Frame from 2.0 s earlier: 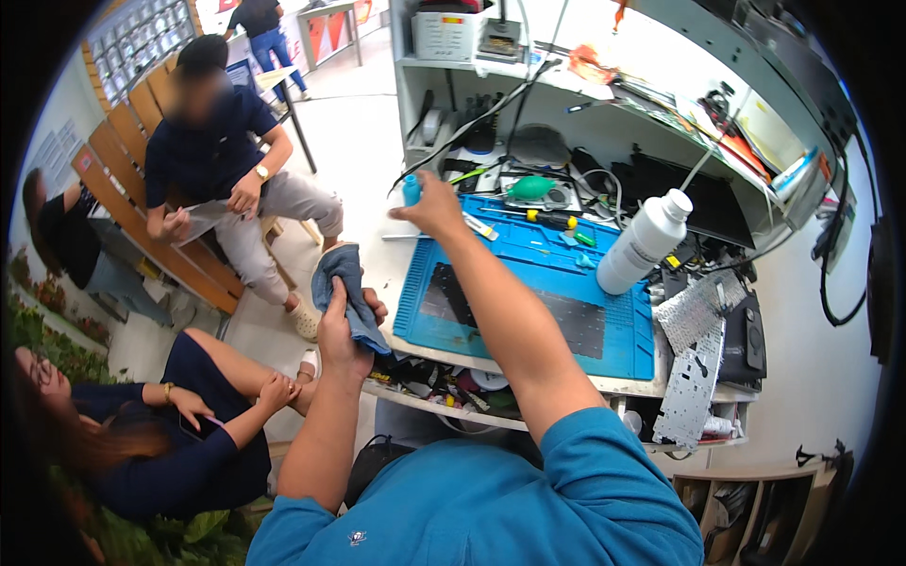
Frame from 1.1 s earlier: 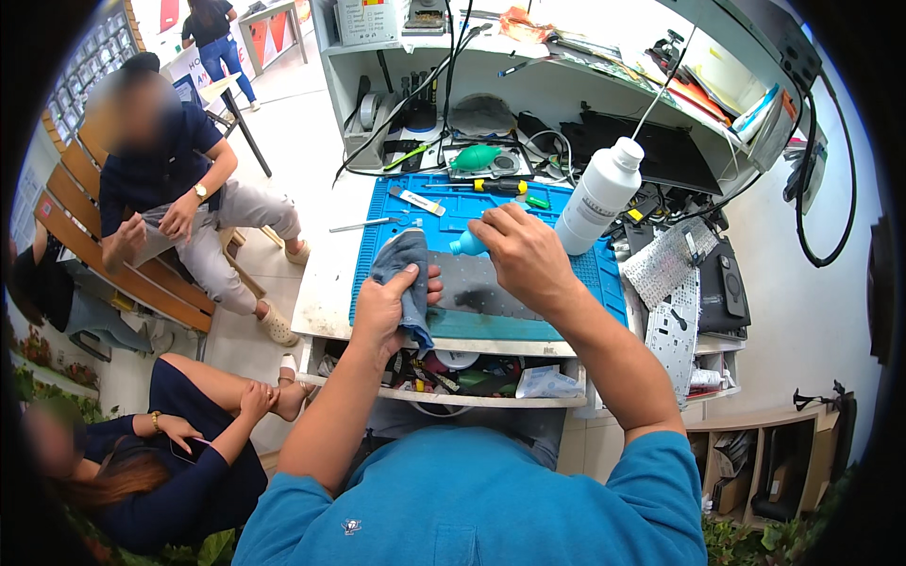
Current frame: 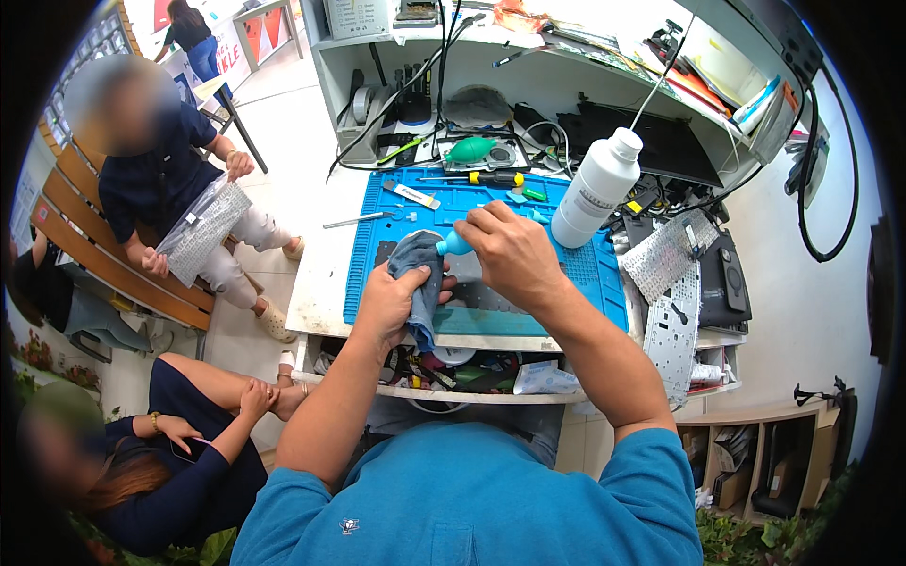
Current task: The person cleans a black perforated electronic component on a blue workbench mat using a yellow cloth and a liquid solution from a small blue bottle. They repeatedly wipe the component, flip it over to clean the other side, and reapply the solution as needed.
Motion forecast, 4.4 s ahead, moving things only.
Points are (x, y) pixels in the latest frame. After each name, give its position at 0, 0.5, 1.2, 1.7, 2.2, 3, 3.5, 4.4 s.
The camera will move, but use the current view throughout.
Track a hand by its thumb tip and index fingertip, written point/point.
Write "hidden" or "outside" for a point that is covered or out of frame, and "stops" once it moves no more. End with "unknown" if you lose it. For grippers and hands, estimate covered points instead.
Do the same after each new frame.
small blue bottle: (456, 243) (453, 208) (341, 178) stops
yellow and gray cloth: (418, 276) (411, 284) (353, 292) (419, 257) (395, 252) (384, 270) (412, 266) (446, 280)
left hand: (428, 268)/(435, 254) (417, 278)/(425, 267) (365, 285)/(365, 272) (405, 285)/(426, 262) (388, 279)/(408, 257) (368, 285)/(383, 267) (390, 279)/(413, 259) (418, 294)/(448, 272)
right hand: (480, 248)/(460, 226) (447, 233)/(450, 196) (342, 196)/(352, 159) (449, 362)/(464, 311) (447, 368)/(463, 314) (459, 366)/(473, 317) (463, 365)/(478, 322) (471, 359)/(489, 321)

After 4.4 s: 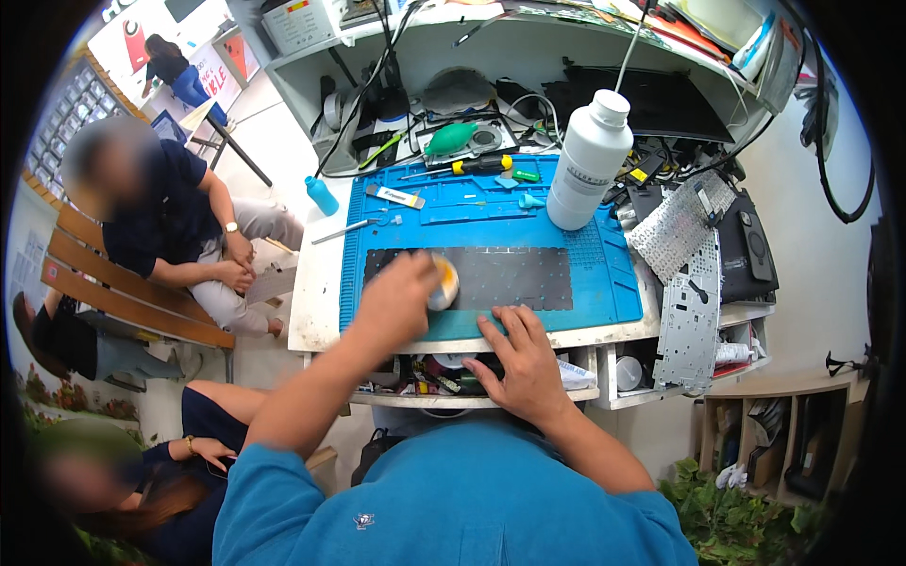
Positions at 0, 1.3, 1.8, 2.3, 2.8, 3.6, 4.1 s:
yellow and gray cloth: (440, 280) (417, 262) (444, 261) (448, 251) (450, 245) (562, 303) (522, 306)
left hand: (413, 299)/(441, 272) (404, 285)/(425, 253) (434, 278)/(444, 251) (447, 270)/(459, 246) (454, 267)/(467, 241) (528, 322)/(553, 298) (494, 324)/(518, 296)
right hand: (472, 362)/(487, 321) (549, 367)/(555, 348) (517, 368)/(527, 339) (526, 365)/(535, 338) (549, 356)/(555, 352) (574, 363)/(580, 344) (574, 366)/(590, 346)

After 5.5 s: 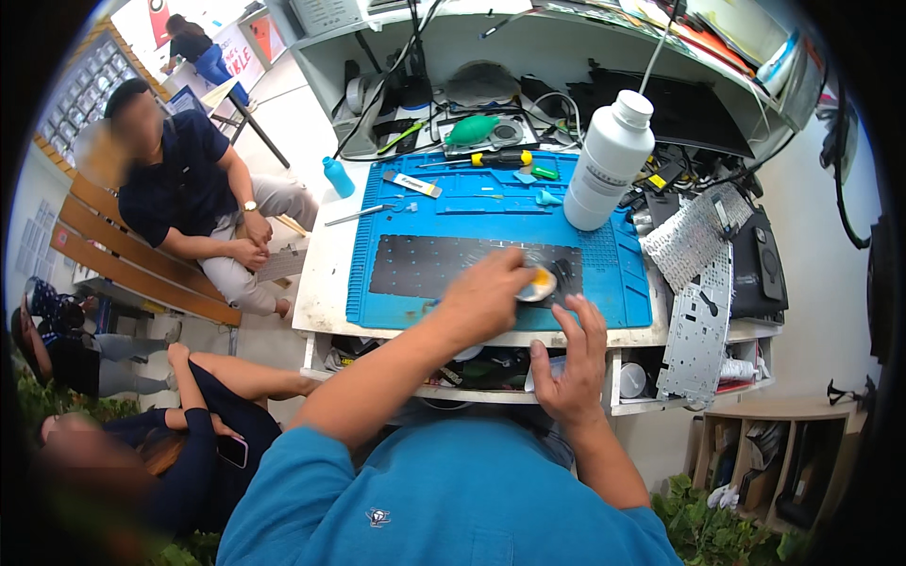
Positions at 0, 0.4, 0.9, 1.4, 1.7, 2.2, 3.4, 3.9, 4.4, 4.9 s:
yellow and gray cloth: (537, 283) (438, 277) (417, 258) (425, 254) (444, 265) (469, 236) (576, 258) (569, 256) (565, 254) (549, 298)
left hand: (500, 301)/(531, 276) (407, 300)/(434, 263) (388, 271)/(412, 244) (396, 272)/(424, 242) (410, 279)/(450, 251) (442, 261)/(483, 238) (543, 262)/(579, 256) (539, 265)/(579, 259) (538, 257)/(573, 247) (509, 307)/(543, 289)
right hand: (540, 346)/(560, 312) (523, 340)/(550, 300) (528, 341)/(555, 304) (529, 341)/(557, 305) (530, 341)/(557, 308) (532, 340)/(558, 313) (542, 336)/(554, 328) (544, 338)/(553, 332) (561, 342)/(571, 333) (548, 327)/(577, 280)

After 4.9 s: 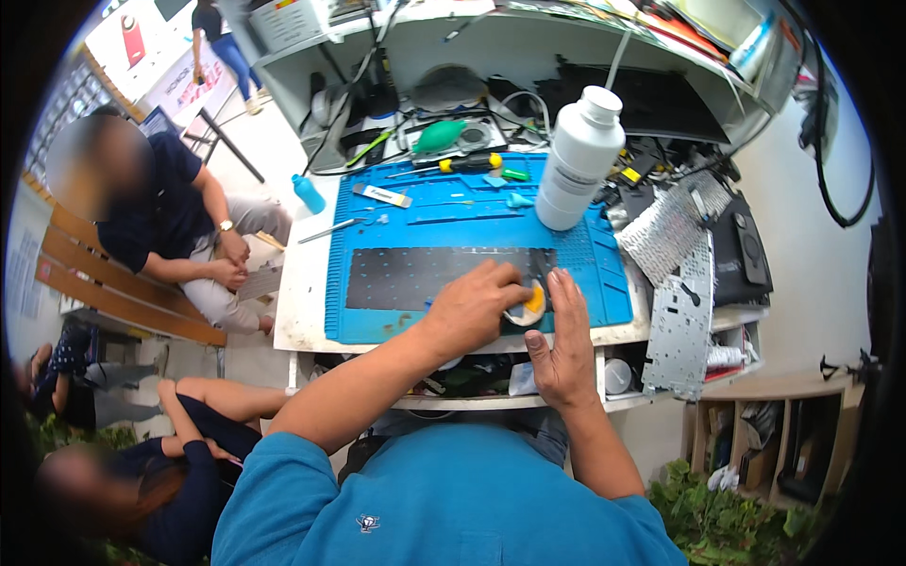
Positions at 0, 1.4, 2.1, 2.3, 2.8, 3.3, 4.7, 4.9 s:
yellow and gray cloth: (527, 303) (377, 301) (393, 276) (465, 272) (508, 259) (512, 274) (257, 255) (257, 255)
black perforated sheet: (443, 275) (451, 280) (461, 274) (455, 273) (452, 275) (449, 274) (453, 222) (444, 206)
left hand: (486, 314)/(520, 294) (350, 309)/(366, 284) (385, 297)/(409, 267) (432, 283)/(458, 254) (488, 260)/(504, 244) (477, 261)/(507, 245) (451, 168)/(457, 166) (430, 170)/(439, 180)
right hand: (526, 333)/(553, 283) (520, 299)/(551, 257) (540, 262)/(552, 242) (543, 249)/(544, 268) (544, 255)/(551, 278) (546, 254)/(554, 278) (449, 207)/(461, 171) (452, 190)/(452, 194)

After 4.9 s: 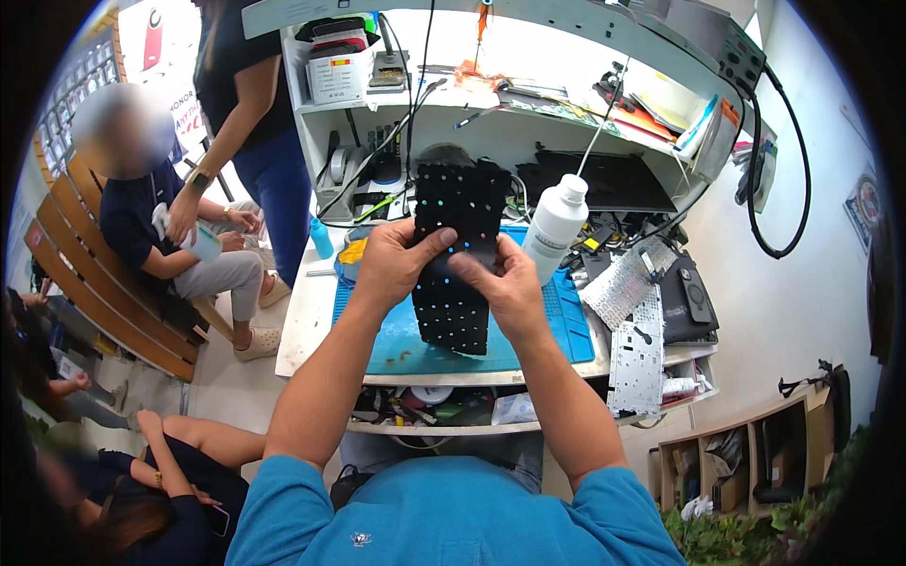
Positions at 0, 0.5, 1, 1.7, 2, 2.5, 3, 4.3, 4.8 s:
black perforated sheet: (457, 258) (453, 248) (455, 241) (417, 211) (414, 241) (408, 230) (393, 244) (457, 342) (460, 345)
left hand: (452, 228)/(453, 237) (446, 225)/(448, 228) (444, 241)/(446, 241) (402, 214)/(407, 205) (395, 209)/(403, 209) (387, 193)/(394, 196) (358, 184)/(365, 184) (414, 369)/(377, 309) (424, 391)/(378, 315)
right hand: (467, 245)/(464, 248) (500, 208)/(485, 214) (483, 200)/(459, 213) (432, 215)/(428, 208) (446, 253)/(440, 246) (462, 265)/(456, 254) (462, 306)/(467, 323) (536, 337)/(533, 338) (540, 326)/(537, 325)

